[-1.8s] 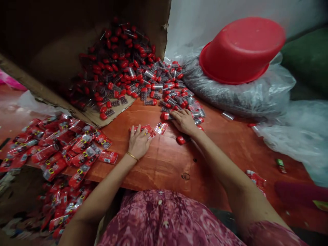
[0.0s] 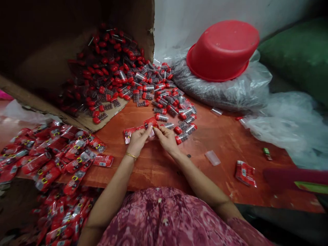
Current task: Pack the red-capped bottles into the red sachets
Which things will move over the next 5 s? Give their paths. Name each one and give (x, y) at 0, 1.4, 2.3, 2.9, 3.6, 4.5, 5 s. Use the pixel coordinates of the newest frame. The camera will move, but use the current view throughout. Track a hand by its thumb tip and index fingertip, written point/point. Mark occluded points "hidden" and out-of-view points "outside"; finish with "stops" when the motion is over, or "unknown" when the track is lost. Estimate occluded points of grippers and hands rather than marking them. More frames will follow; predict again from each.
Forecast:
red-capped bottle: (181, 138) (165, 144) (164, 145) (161, 138) hidden hidden hidden
red sachet: (150, 131) (152, 134) (155, 134) (154, 133) hidden hidden hidden
red-capped bottle: (181, 128) (181, 128) (181, 128) (181, 128) (179, 140) hidden hidden
red sachet: hidden hidden hidden hidden (151, 127) (154, 129) (158, 119)
left hand: (151, 126)/(151, 133) (154, 132)/(152, 138) (161, 137)/(159, 139) (161, 136)/(158, 138) (95, 138)/(113, 134) (151, 130)/(152, 130) (150, 128)/(150, 133)
right hand: (154, 129)/(155, 135) (169, 147)/(167, 150) (169, 149)/(166, 151) (162, 142)/(161, 144) (177, 140)/(176, 136) (155, 131)/(154, 129) (162, 124)/(162, 133)

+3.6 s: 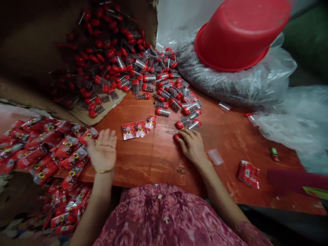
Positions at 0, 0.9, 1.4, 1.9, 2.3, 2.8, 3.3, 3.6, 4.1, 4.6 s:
red-capped bottle: (180, 137) hidden hidden hidden hidden (170, 138) (174, 144) (167, 147) (163, 139) (149, 140)
red sachet: (151, 122) (154, 125) (159, 115) (160, 118) (155, 122) (149, 128) (149, 131) (150, 133) (149, 130) (140, 133)
left hand: (88, 136)/(109, 130) (150, 126)/(152, 126) (149, 125)/(149, 129) (148, 125)/(147, 124) (154, 125)/(156, 127) (152, 129)/(147, 136) (150, 127)/(148, 132) (152, 131)/(150, 138) (159, 135)/(156, 134) (154, 135)/(152, 134)
right hand: (178, 137)/(177, 132) (155, 128)/(154, 126) (163, 120)/(162, 130) (163, 121)/(162, 124) (156, 127)/(155, 130) (175, 140)/(169, 130) (173, 149)/(175, 140) (166, 152)/(168, 143) (160, 144)/(162, 136) (155, 146)/(156, 139)

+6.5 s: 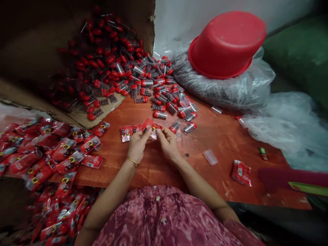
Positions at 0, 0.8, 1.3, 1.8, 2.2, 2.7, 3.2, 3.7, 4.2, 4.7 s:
red-capped bottle: (175, 127) (171, 134) (163, 144) (160, 137) (155, 138) (145, 136) (145, 135) (144, 137) (148, 134) (163, 139)
red sachet: (151, 128) (146, 131) (148, 135) (146, 129) (145, 130) (135, 132) (136, 128) (137, 130) (146, 131) (164, 140)
left hand: (153, 128)/(153, 135) (147, 129)/(145, 134) (150, 134)/(149, 139) (154, 133)/(152, 132) (155, 132)/(153, 134) (145, 132)/(144, 133) (143, 131)/(147, 132) (147, 132)/(149, 133) (154, 134)/(154, 134) (164, 143)/(164, 137)
right hand: (157, 130)/(158, 138) (170, 138)/(170, 131) (164, 149)/(162, 137) (158, 144)/(159, 133) (153, 143)/(153, 134) (153, 138)/(155, 136) (154, 135)/(155, 135) (154, 138)/(156, 138) (158, 135)/(158, 131) (164, 143)/(160, 139)

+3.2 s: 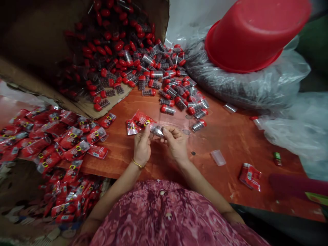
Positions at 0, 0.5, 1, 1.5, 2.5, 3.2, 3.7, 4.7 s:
red-capped bottle: (155, 130) (154, 132) (158, 129) (171, 136) (169, 134) (169, 134) (169, 134) hidden
red sachet: (143, 122) (145, 124) (153, 126) (171, 136) (170, 133) (169, 133) (169, 134) hidden
left hand: (150, 126)/(154, 127) (155, 127)/(157, 128) (162, 130)/(162, 130) (170, 139)/(170, 133) (162, 138)/(165, 133) (160, 137)/(163, 136) (159, 139)/(162, 136) (84, 130)/(56, 117)
right hand: (162, 131)/(163, 131) (161, 133)/(164, 133) (166, 131)/(165, 126) (171, 139)/(167, 135) (168, 139)/(164, 136) (168, 138)/(164, 136) (166, 140)/(163, 137) (184, 128)/(182, 123)

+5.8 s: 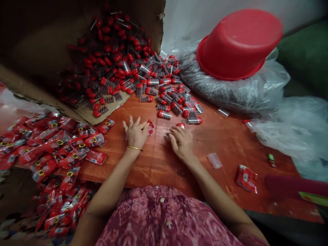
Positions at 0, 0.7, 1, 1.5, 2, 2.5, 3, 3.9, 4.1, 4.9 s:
red-capped bottle: (180, 126) (184, 130) (184, 127) (179, 147) (171, 143) (165, 135) (160, 133) (160, 130) (166, 133) (90, 139)
red sachet: (149, 127) (160, 135) (158, 134) (158, 133) (158, 132) (154, 128) (151, 126) (159, 129) (166, 133) (88, 138)
left hand: (148, 124)/(148, 122) (163, 134)/(160, 136) (159, 128)/(156, 133) (159, 129)/(157, 133) (165, 134)/(161, 134) (164, 132)/(162, 133) (163, 128)/(163, 131) (165, 134)/(165, 132) (166, 138)/(167, 133) (100, 141)/(93, 136)
right hand: (169, 134)/(168, 131) (164, 135)/(162, 141) (177, 128)/(179, 130) (177, 148)/(179, 146) (171, 144)/(171, 142) (166, 138)/(165, 137) (163, 136)/(164, 136) (168, 135)/(166, 128) (167, 136)/(163, 134) (186, 123)/(189, 116)

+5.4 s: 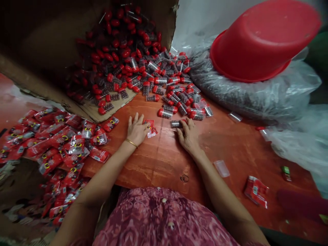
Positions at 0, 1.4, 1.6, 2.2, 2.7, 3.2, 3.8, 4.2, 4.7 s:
red-capped bottle: (178, 124) (181, 127) (181, 127) (183, 135) (188, 152) (177, 149) (173, 142) (169, 138) hidden
red sachet: (150, 128) (164, 134) (162, 132) (163, 132) (167, 136) (167, 134) (165, 131) (165, 132) hidden
left hand: (150, 129)/(150, 126) (168, 136)/(165, 139) (164, 134)/(160, 138) (163, 131)/(159, 135) (166, 134)/(163, 137) (171, 138)/(169, 138) (175, 139)/(171, 139) (174, 137)/(173, 140) (74, 134)/(95, 129)
right hand: (177, 129)/(179, 120) (168, 135)/(169, 145) (168, 131)/(164, 136) (180, 140)/(188, 130) (189, 156)/(188, 158) (178, 153)/(177, 154) (172, 146)/(169, 144) (169, 146)/(170, 145) (187, 118)/(191, 112)

